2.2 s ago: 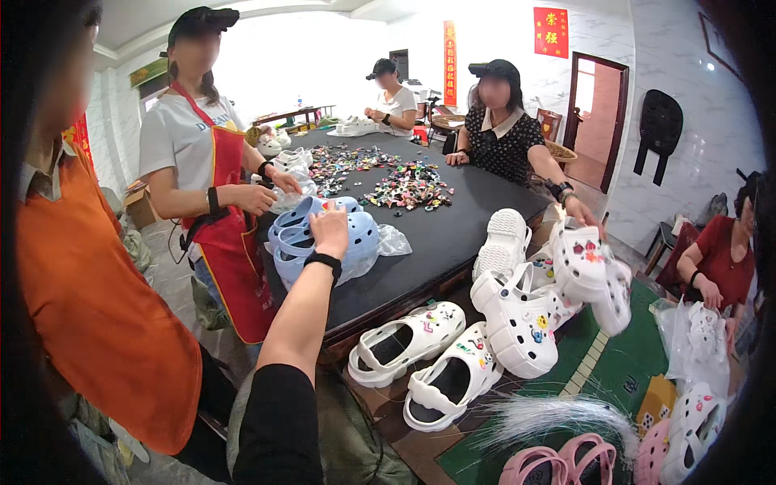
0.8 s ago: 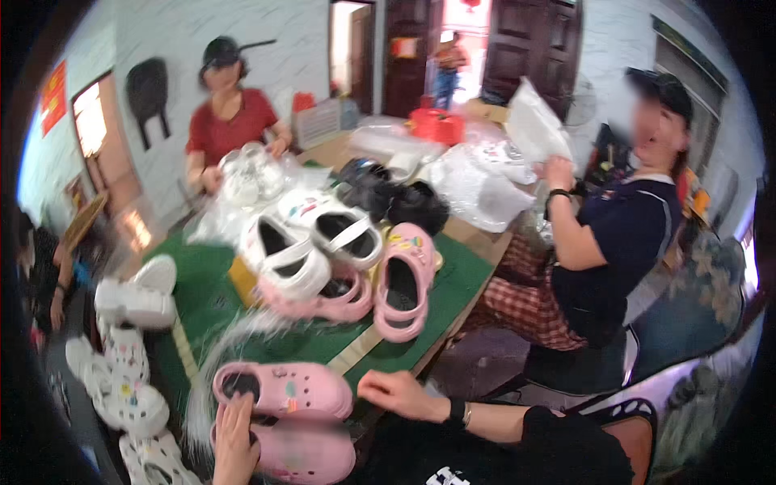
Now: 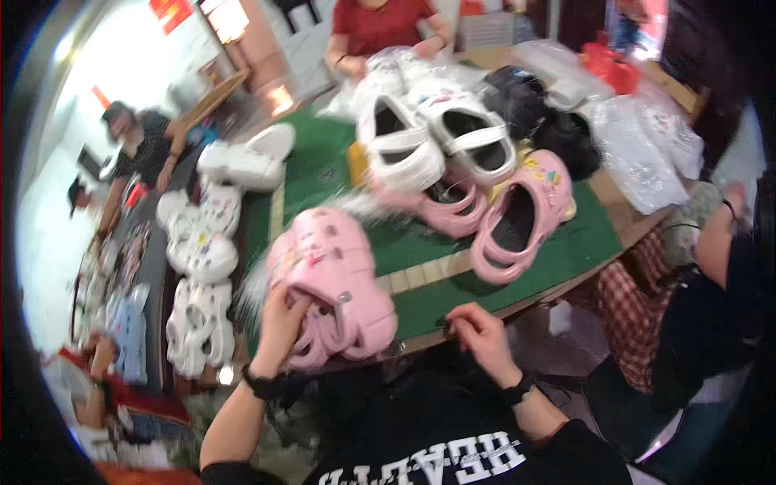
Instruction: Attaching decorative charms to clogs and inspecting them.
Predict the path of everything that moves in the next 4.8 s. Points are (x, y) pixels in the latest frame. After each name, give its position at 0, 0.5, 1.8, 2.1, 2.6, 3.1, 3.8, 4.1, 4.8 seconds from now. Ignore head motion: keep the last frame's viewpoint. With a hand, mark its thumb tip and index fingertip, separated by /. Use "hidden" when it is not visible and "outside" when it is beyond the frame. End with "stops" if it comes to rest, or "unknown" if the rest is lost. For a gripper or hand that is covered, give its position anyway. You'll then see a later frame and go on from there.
pink clog with charms: (298, 273) (296, 305) (296, 305) (296, 305) (296, 305) (296, 305) (296, 305) (292, 295) (290, 293)
pink clog with charms: (346, 289) (348, 284) (354, 284) (358, 275) (360, 286) stops
thin clear plastic tie: hidden (378, 380) (356, 321) (349, 325) (330, 353) (286, 375) (294, 354) (288, 340) (287, 342)
left hand: (305, 296)/(303, 292) (376, 393)/(375, 383) (353, 353)/(359, 330) (350, 343)/(359, 329) (298, 388)/(309, 384) (273, 394)/(281, 388) (287, 380)/(298, 380) (291, 347)/(298, 343) (293, 349)/(301, 343)
right hand: (457, 321)/(450, 316) (384, 377)/(380, 365) (367, 307)/(366, 301) (355, 319)/(350, 316) (371, 316)/(362, 306) (357, 273)/(353, 266) (303, 343)/(306, 338) (291, 332)/(299, 333) (292, 334)/(298, 331)

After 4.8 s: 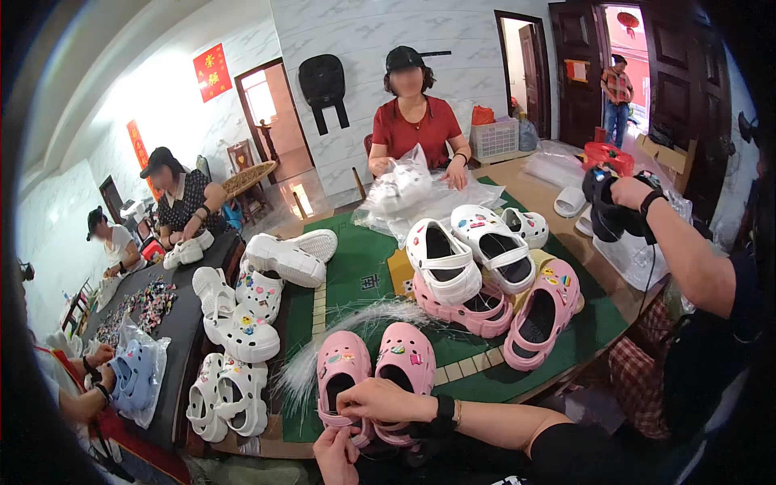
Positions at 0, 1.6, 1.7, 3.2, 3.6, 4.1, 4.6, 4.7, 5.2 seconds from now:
pink clog with charms: (343, 378) (347, 402) (347, 402) (447, 195) stops
white clog with sunflower and blue charms: (246, 331) (246, 331) (246, 331) (246, 331) (246, 331) (243, 340) (179, 301) (181, 301) (236, 388)
white clog with flower charms: (213, 295) (213, 295) (213, 295) (213, 295) (213, 295) (213, 295) (236, 311) (242, 317) (357, 427)
thin clear plastic tie: (339, 420) (360, 410) (361, 409) hidden hidden hidden hidden hidden hidden
left hand: (344, 426)/(352, 422) (311, 451)/(318, 443) (308, 448)/(314, 440) (270, 393)/(276, 389) (214, 321)/(217, 317) (216, 307)/(207, 305) (125, 245)/(134, 243) (120, 241)/(131, 238) (164, 312)/(184, 313)
right hand: (346, 412)/(350, 411) (377, 412)/(379, 407) (381, 409)/(383, 404) (570, 191)/(562, 176) (468, 409)/(466, 401) (461, 426)/(465, 423) (458, 418)/(458, 415) (447, 416)/(444, 412) (384, 442)/(378, 412)

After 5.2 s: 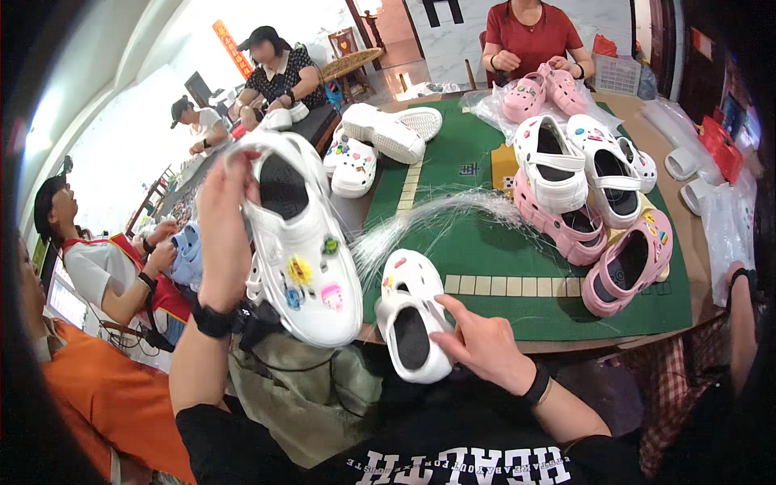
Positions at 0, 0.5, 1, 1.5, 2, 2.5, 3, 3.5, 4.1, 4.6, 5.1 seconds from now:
white clog with sunflower and blue charms: (297, 242) (356, 260) (399, 284) (407, 299) (400, 331) (459, 302) (451, 303) (464, 292) (453, 287) stops
white clog with flower charms: (413, 315) (419, 339) (448, 331) (450, 324) (453, 282) (418, 270) (402, 284) (410, 281) (405, 286) stops
thin clear plastic tie: hidden hidden hidden hidden hidden hidden hidden hidden (440, 378) (462, 311) (441, 337)
left hand: (233, 156)/(257, 160) (326, 229)/(351, 213) (401, 251)/(408, 229) (412, 311)/(433, 299) (395, 283)/(400, 282) (388, 295)/(412, 291) (381, 328)/(382, 316) (391, 347)/(400, 328) (433, 380)/(429, 373) (417, 365)/(426, 351) (437, 360)/(445, 348)
right hand: (435, 339)/(441, 304) (463, 349)/(452, 329) (493, 300)/(492, 286) (470, 341)/(468, 318) (547, 326)/(528, 323) (510, 333)/(500, 325) (491, 327)/(487, 301) (513, 307)/(511, 288) (450, 390)/(454, 379) (496, 297)/(489, 289) (451, 329)/(446, 327)

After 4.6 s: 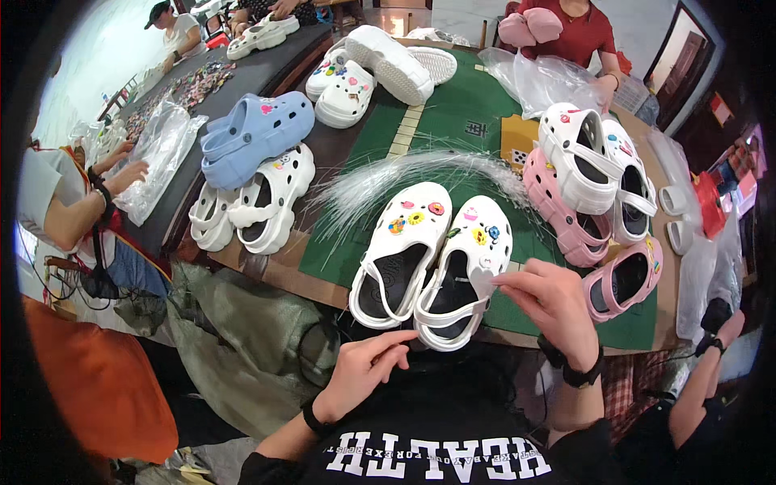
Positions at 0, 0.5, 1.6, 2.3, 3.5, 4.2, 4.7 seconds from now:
thin clear plastic tie: (467, 297) (435, 322) (412, 321) (395, 316) (388, 294) (461, 286) (513, 315)
left hand: (402, 350)/(413, 334) (425, 347)/(433, 333) (319, 325)/(318, 319) (370, 314)/(364, 309) (391, 305)/(385, 294) (431, 297)/(442, 285) (417, 314)/(427, 299)
right hand: (512, 291)/(506, 280) (454, 317)/(446, 313) (503, 316)/(492, 312) (409, 293)/(414, 296) (405, 300)/(401, 294) (485, 282)/(483, 275) (551, 305)/(554, 292)

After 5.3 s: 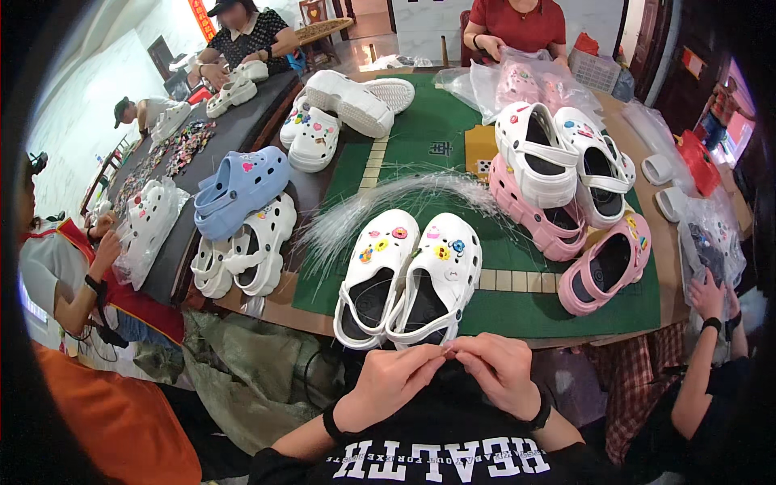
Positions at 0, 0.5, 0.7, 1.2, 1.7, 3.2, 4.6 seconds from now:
white clog with sunflower and blue charms: (436, 279) (436, 279) (436, 279) (436, 279) (436, 279) (653, 198) (647, 165)
white clog with flower charms: (377, 276) (377, 276) (377, 276) (377, 276) (377, 276) (610, 45) (606, 163)
left hand: (441, 364)/(442, 354) (439, 360)/(439, 348) (437, 360)/(436, 349) (438, 361)/(437, 350) (419, 358)/(422, 350) (319, 316)/(327, 308) (212, 209)/(208, 190)
right hand: (455, 358)/(453, 345) (452, 353)/(451, 342) (453, 354)/(454, 346) (447, 359)/(452, 351) (495, 346)/(493, 348) (683, 74)/(663, 56) (612, 285)/(582, 291)

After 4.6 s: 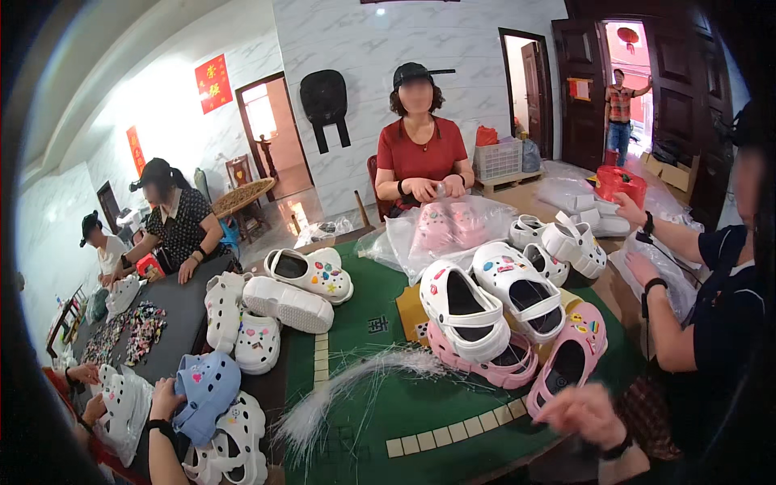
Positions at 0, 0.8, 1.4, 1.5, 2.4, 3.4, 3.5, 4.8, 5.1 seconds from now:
blue clog with red heart charm: (194, 388) (253, 422) (373, 444) (376, 444) (373, 457) stops
blue clog with pink heart charm: (211, 398) (284, 436) (441, 453) (444, 453) (432, 450) (438, 438) (439, 438) (439, 448) (439, 448)
left hand: (181, 401)/(172, 382) (249, 455)/(232, 448) (363, 479)/(336, 454) (370, 480)/(343, 454) outside outside outside outside outside
right hand: (566, 408)/(543, 419) (473, 464)/(469, 457) (485, 467)/(481, 444) (484, 468)/(481, 445) outside outside/(439, 481) (438, 483)/(437, 477) (488, 459)/(487, 450) (497, 450)/(497, 444)

